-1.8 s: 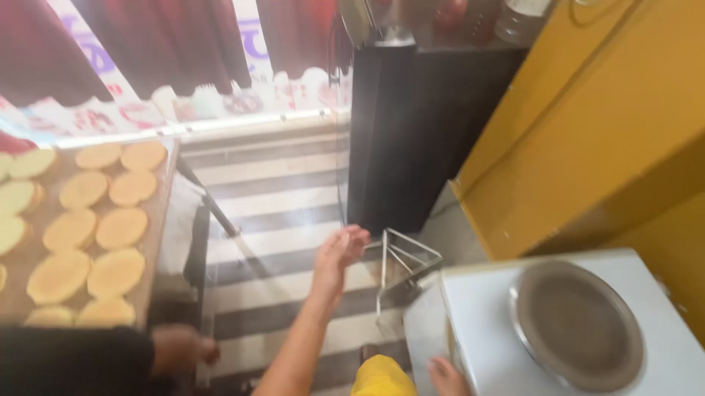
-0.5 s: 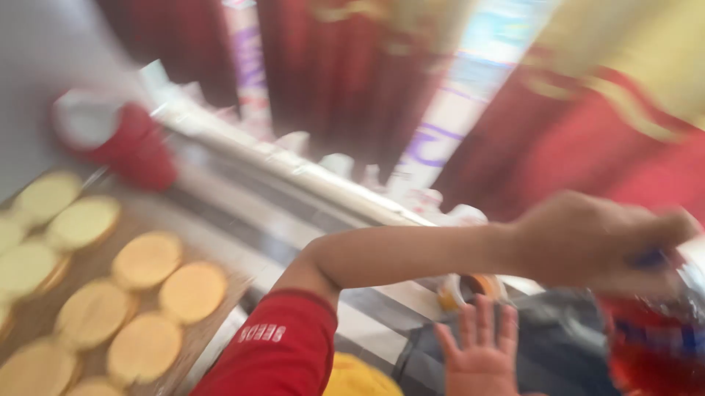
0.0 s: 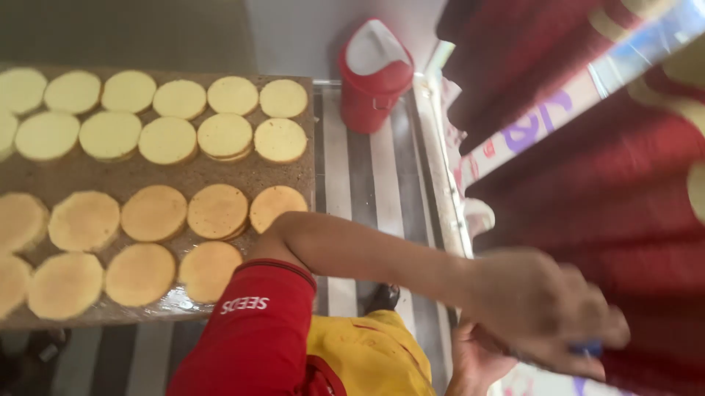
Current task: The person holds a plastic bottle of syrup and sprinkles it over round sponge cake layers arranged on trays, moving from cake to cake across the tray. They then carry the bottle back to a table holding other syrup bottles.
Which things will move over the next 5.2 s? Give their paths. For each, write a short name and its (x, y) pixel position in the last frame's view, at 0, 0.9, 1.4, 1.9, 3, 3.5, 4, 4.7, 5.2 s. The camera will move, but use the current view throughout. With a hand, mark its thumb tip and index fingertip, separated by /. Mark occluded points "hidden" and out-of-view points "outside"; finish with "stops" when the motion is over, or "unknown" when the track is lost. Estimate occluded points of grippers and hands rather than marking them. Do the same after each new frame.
plastic syrup bottle with blue cap and blue label: (540, 350) (401, 60) outside outside outside outside (231, 17) outside outside
left hand: (593, 378)/(592, 332) (447, 47)/(438, 38) (355, 162)/(347, 171) (419, 175)/(422, 182) (414, 112)/(414, 115) (420, 102)/(417, 106) (430, 103)/(428, 106) (422, 110)/(419, 114) (370, 95)/(369, 99)
right hand: (524, 323)/(509, 297) (417, 68)/(399, 68) outside (281, 10)/outside outside (252, 42)/(225, 48) (250, 58)/(216, 64) (223, 14)/(193, 22) (172, 32)/(142, 33)

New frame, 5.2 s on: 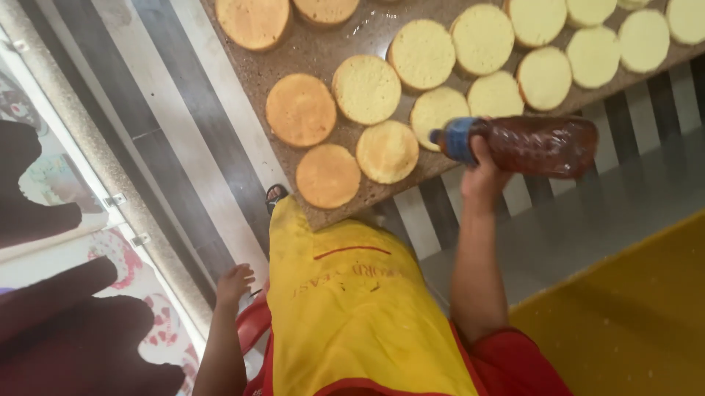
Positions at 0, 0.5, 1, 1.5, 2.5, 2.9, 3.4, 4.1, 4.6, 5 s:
plastic syrup bottle with blue cap and blue label: (520, 144) (507, 119) (569, 134) (489, 31) (496, 71) (506, 24) (535, 7) outside outside (556, 74)
left hand: (246, 267)/(249, 264) (287, 302)/(288, 305) (253, 277)/(256, 275) (253, 298)/(258, 300) (246, 285)/(249, 282) (300, 278)/(302, 277) (341, 287)/(341, 288) (362, 281)/(362, 282) (371, 266)/(369, 266) (360, 270)/(360, 268)
right hand: (469, 142)/(498, 122) (473, 135)/(494, 113) (503, 130)/(519, 104) (443, 42)/(480, 16) (469, 69)/(497, 43) (477, 40)/(503, 6) (501, 19)/outside outside (566, 1)/outside (527, 92)/(532, 64)

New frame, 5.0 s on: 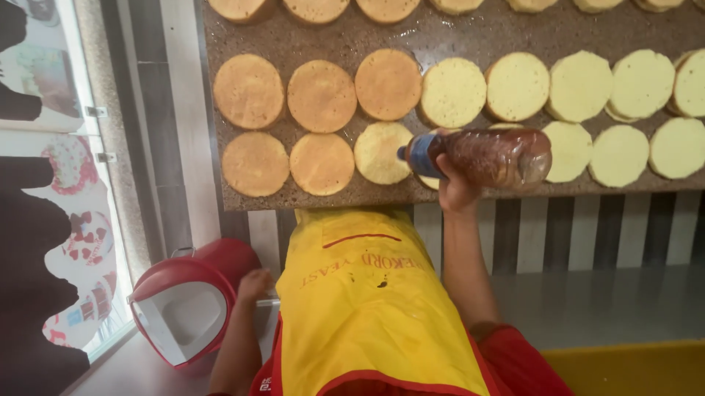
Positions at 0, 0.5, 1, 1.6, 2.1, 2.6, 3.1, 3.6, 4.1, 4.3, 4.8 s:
plastic syrup bottle with blue cap and blue label: (480, 156) (474, 177) (507, 169) (587, 199) (593, 139) (591, 153) (599, 82) (580, 95) (596, 85) (618, 85) (680, 80)
left hand: (267, 269)/(271, 267) (245, 264)/(249, 263) (233, 260)/(237, 258) (268, 257)/(271, 256) (305, 273)/(306, 272) (320, 264)/(318, 263) (309, 275)/(308, 276) (285, 252)/(287, 251) (292, 241)/(294, 240) (305, 241)/(305, 241) (338, 254)/(338, 255)
right hand: (447, 162)/(465, 138) (446, 165)/(482, 142) (473, 173)/(512, 157) (544, 179)/(588, 168) (550, 141)/(584, 128) (563, 159)/(590, 141) (559, 94)/(600, 67) (550, 86)/(595, 65) (553, 82)/(590, 63) (585, 85)/(626, 65) (639, 71)/(679, 49)

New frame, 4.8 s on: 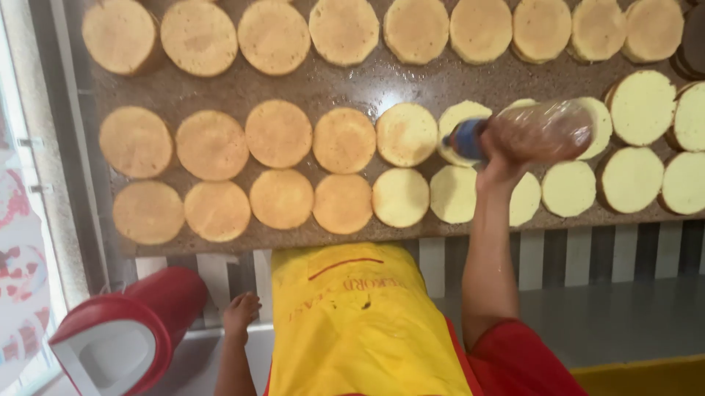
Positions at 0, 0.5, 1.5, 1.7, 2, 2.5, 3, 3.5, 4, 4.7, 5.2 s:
plastic syrup bottle with blue cap and blue label: (522, 133) (535, 92) (465, 112) (566, 221) (493, 228) (504, 218) (532, 198) (570, 219) (581, 208) (633, 225) (624, 146)
left hand: (252, 289)/(255, 289) (275, 296)/(275, 294) (268, 292)/(270, 290) (245, 286)/(249, 284) (234, 280)/(237, 271) (254, 284)/(258, 283) (276, 296)/(279, 295) (292, 292)/(292, 292) (301, 296)/(302, 294) (296, 280)/(298, 277) (281, 266)/(285, 262)
right hand: (485, 125)/(523, 103) (508, 101)/(516, 85) (438, 127)/(473, 100) (506, 202)/(526, 174) (463, 217)/(498, 203) (473, 210)/(500, 196) (495, 204)/(520, 188) (538, 210)/(574, 190) (554, 202)/(578, 186) (601, 215)/(625, 203) (578, 136)/(612, 118)

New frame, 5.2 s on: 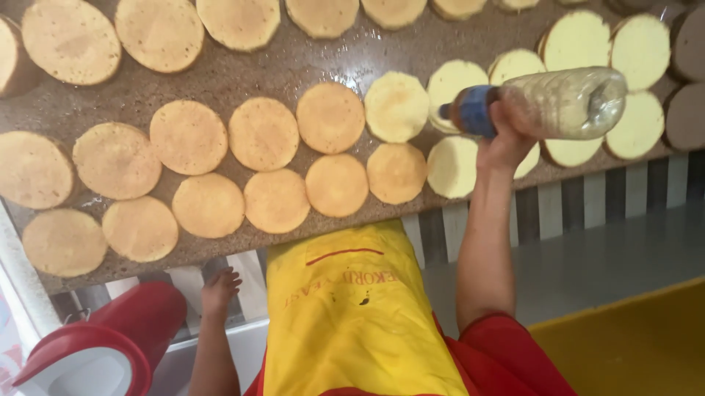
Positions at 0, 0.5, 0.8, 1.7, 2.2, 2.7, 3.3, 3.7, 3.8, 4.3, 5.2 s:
plastic syrup bottle with blue cap and blue label: (538, 106) (537, 46) (495, 95) (586, 70) (576, 59) (613, 32) (653, 128) (592, 119) (562, 108) (544, 145) (628, 127)
left hand: (230, 271)/(235, 266) (280, 286)/(283, 282) (289, 282)/(290, 279) (327, 273)/(327, 271) (332, 283)/(331, 282) (343, 279)/(342, 277) (346, 290)/(346, 289) (315, 280)/(316, 277) (316, 282)/(317, 280) (314, 302)/(314, 301) (369, 278)/(368, 276)
right hand: (490, 101)/(525, 77) (490, 57)/(505, 44) (464, 96)/(466, 95) (556, 69)/(586, 42) (566, 66)/(562, 53) (572, 49)/(582, 38) (601, 129)/(616, 104) (545, 131)/(556, 121) (534, 123)/(545, 114) (531, 147)/(554, 130) (613, 130)/(634, 115)

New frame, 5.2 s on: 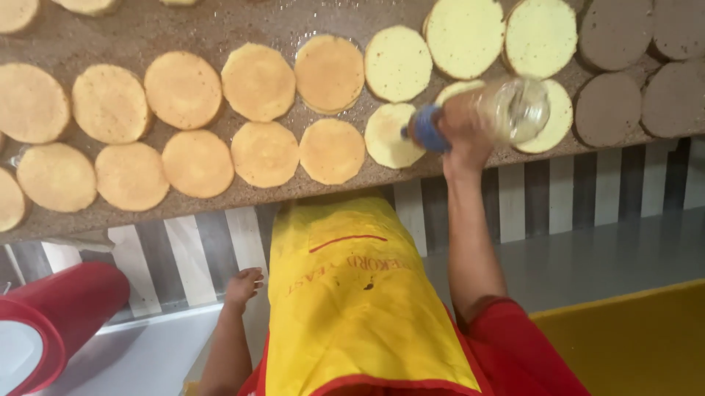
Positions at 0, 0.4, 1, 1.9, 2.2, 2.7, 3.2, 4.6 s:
plastic syrup bottle with blue cap and blue label: (480, 117) (459, 113) (528, 95) (524, 12) (470, 26) (493, 29) outside outside
left hand: (255, 270)/(259, 269) (288, 216)/(293, 213) (279, 216)/(286, 212) (254, 257)/(257, 254) (246, 265)/(250, 264) (240, 260)/(244, 257) (293, 250)/(295, 249) (341, 258)/(341, 258)
right hand: (461, 119)/(490, 104) (452, 108)/(457, 102) (506, 103)/(509, 100) (494, 4)/(499, 2) (485, 24)/(474, 20) (472, 31)/(472, 29) outside outside

